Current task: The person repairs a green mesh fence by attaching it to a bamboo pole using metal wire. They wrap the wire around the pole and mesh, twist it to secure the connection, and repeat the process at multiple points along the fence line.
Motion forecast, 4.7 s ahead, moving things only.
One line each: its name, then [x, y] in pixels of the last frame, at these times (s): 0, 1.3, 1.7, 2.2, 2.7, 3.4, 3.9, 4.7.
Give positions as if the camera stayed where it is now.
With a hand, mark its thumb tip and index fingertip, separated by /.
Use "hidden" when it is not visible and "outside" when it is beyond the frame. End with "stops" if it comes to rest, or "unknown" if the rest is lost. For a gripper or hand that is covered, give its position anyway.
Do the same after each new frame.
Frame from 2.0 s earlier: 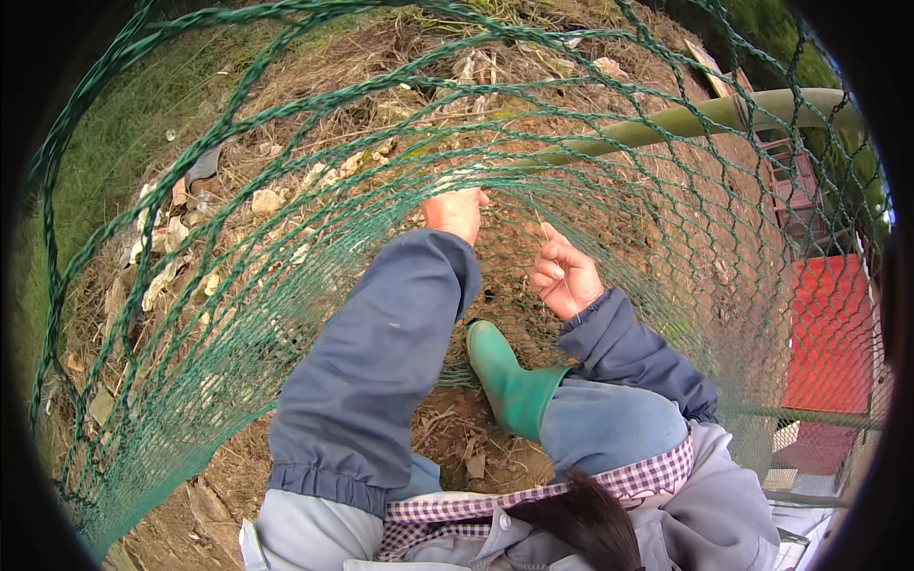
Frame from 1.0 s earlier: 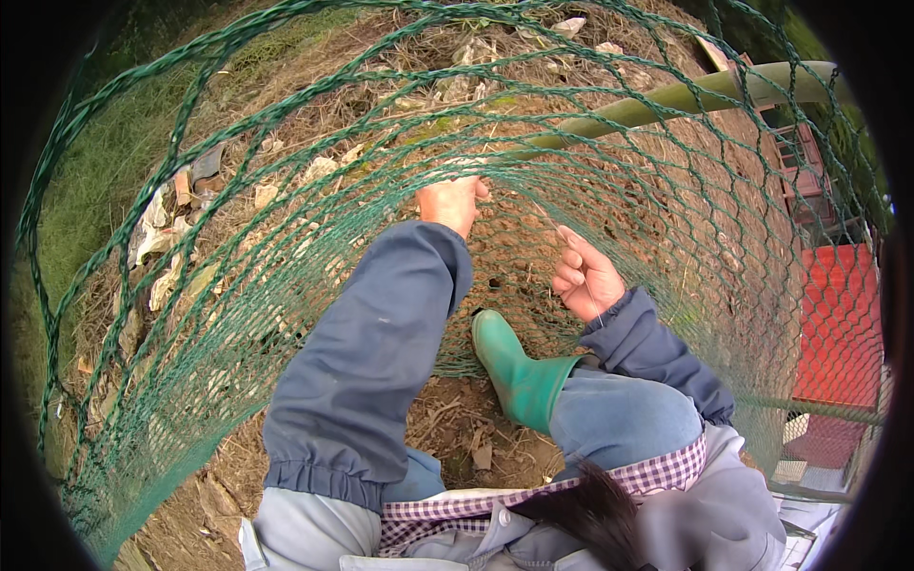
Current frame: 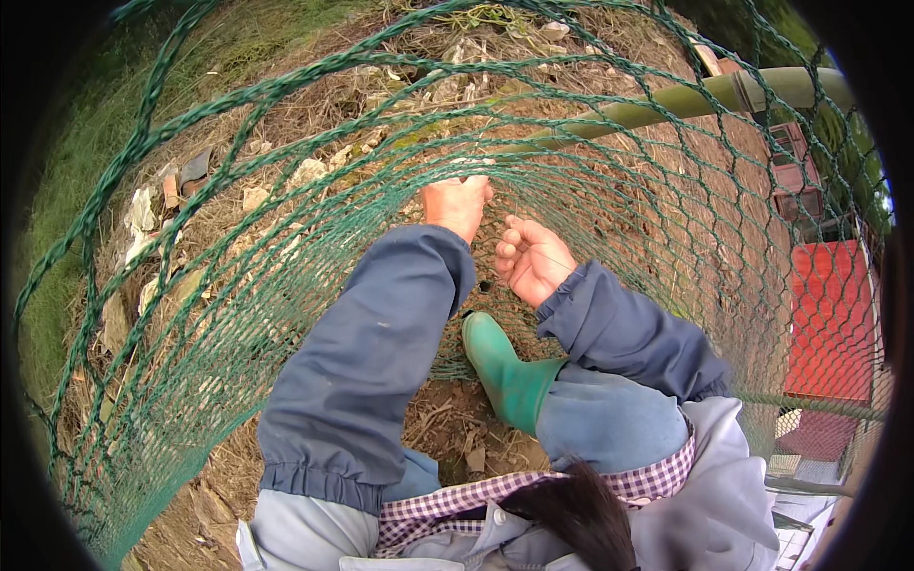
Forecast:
thin metal tie wire: [500, 208] [519, 242] [514, 240] [509, 238] [537, 261] [537, 244] [523, 269] [501, 206]
left hand: [486, 168]/[488, 191] [456, 172]/[477, 177] [458, 169]/[474, 175] [467, 159]/[478, 162] [474, 149]/[486, 166] [489, 154]/[487, 159] [485, 163]/[478, 165] [501, 167]/[496, 181]
right hand: [516, 218]/[510, 221] [546, 176]/[542, 185] [554, 194]/[545, 202] [550, 189]/[544, 192] [555, 187]/[551, 195] [554, 196]/[544, 193] [549, 197]/[541, 195] [528, 197]/[520, 193]

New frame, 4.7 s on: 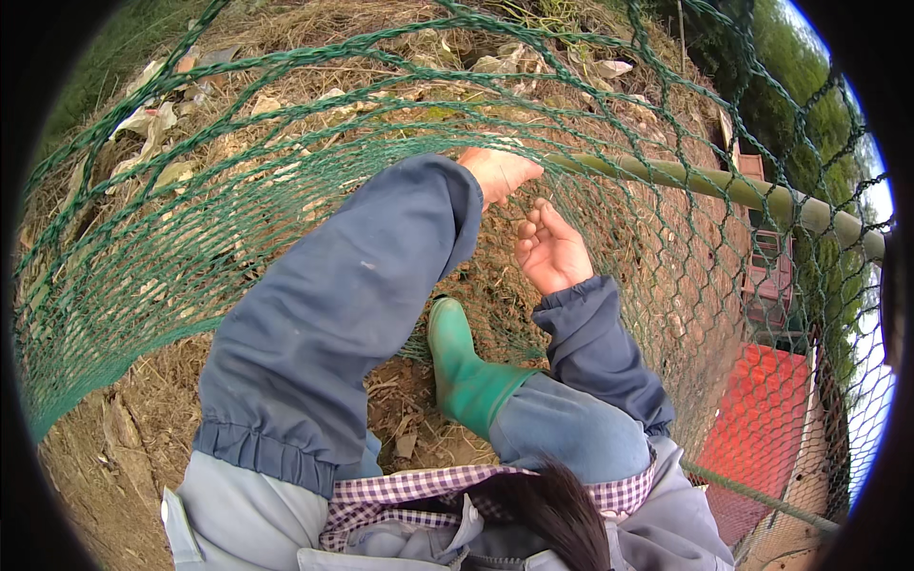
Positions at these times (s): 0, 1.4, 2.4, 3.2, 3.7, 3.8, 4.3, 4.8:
thin metal tie wire: [520, 204] [527, 222] hidden [534, 199] [549, 200] [550, 198] [543, 169] [538, 201]
left hand: [538, 169]/[525, 180] [501, 241]/[509, 236] [542, 191]/[538, 180] [540, 177]/[534, 183] [540, 164]/[523, 163] [543, 164]/[528, 164] [531, 182]/[538, 177] [534, 198]/[545, 176]
right hand: [547, 205]/[540, 200] [543, 201]/[532, 221] [528, 219]/[536, 224] [528, 218]/[544, 228] [585, 186]/[587, 211] [591, 183]/[591, 209] [553, 170]/[542, 189] [551, 220]/[548, 200]

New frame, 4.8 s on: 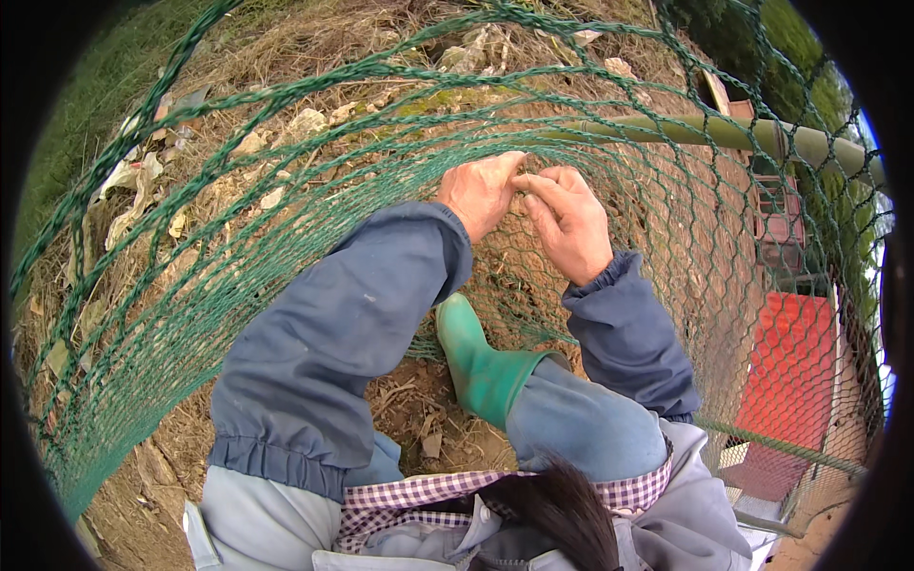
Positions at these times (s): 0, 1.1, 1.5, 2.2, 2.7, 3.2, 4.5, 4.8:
thin metal tie wire: [517, 183] [504, 189] [525, 174] [522, 186] [517, 178] [518, 181] [540, 182] [522, 181]
left hand: [514, 180]/[521, 155] [502, 210]/[504, 192] [500, 166]/[512, 171] [510, 226]/[520, 219] [498, 177]/[507, 180] [512, 179]/[511, 181] [540, 197]/[545, 207] [491, 212]/[498, 201]
right hand: [532, 199]/[526, 180] [531, 188]/[520, 181] [540, 181]/[531, 179] [527, 163]/[524, 172] [546, 196]/[542, 186] [525, 198]/[531, 200] [544, 164]/[533, 177] [549, 171]/[550, 173]

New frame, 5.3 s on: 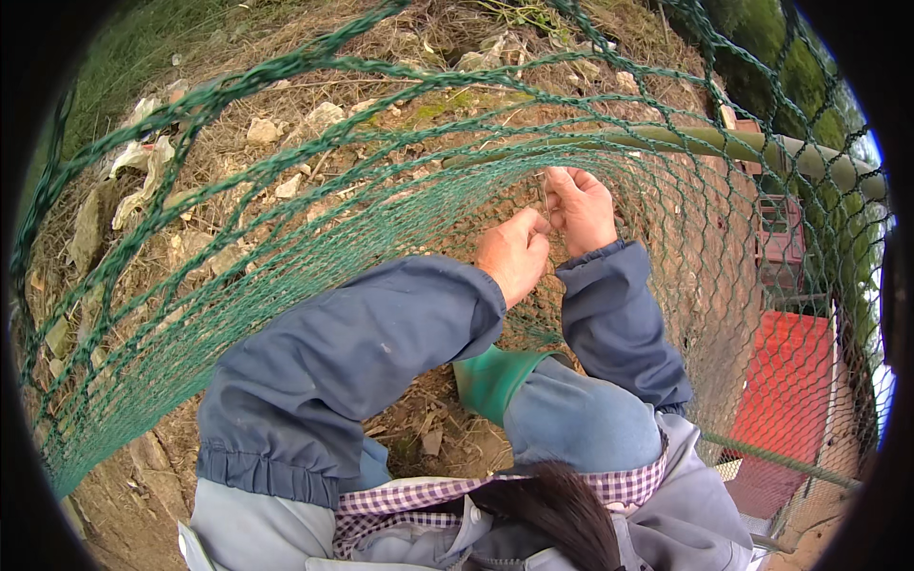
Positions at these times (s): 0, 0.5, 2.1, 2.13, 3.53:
thin metal tie wire: [543, 197] [545, 195] [510, 179] [509, 185] hidden
left hand: [536, 238]/[538, 232] [542, 217]/[540, 221] [440, 287]/[441, 279] [435, 287]/[438, 278] [328, 538]/[308, 534]
right hand: [552, 168]/[550, 177] [553, 178]/[547, 181] [531, 149]/[528, 173] [532, 160]/[528, 180] [437, 266]/[448, 260]

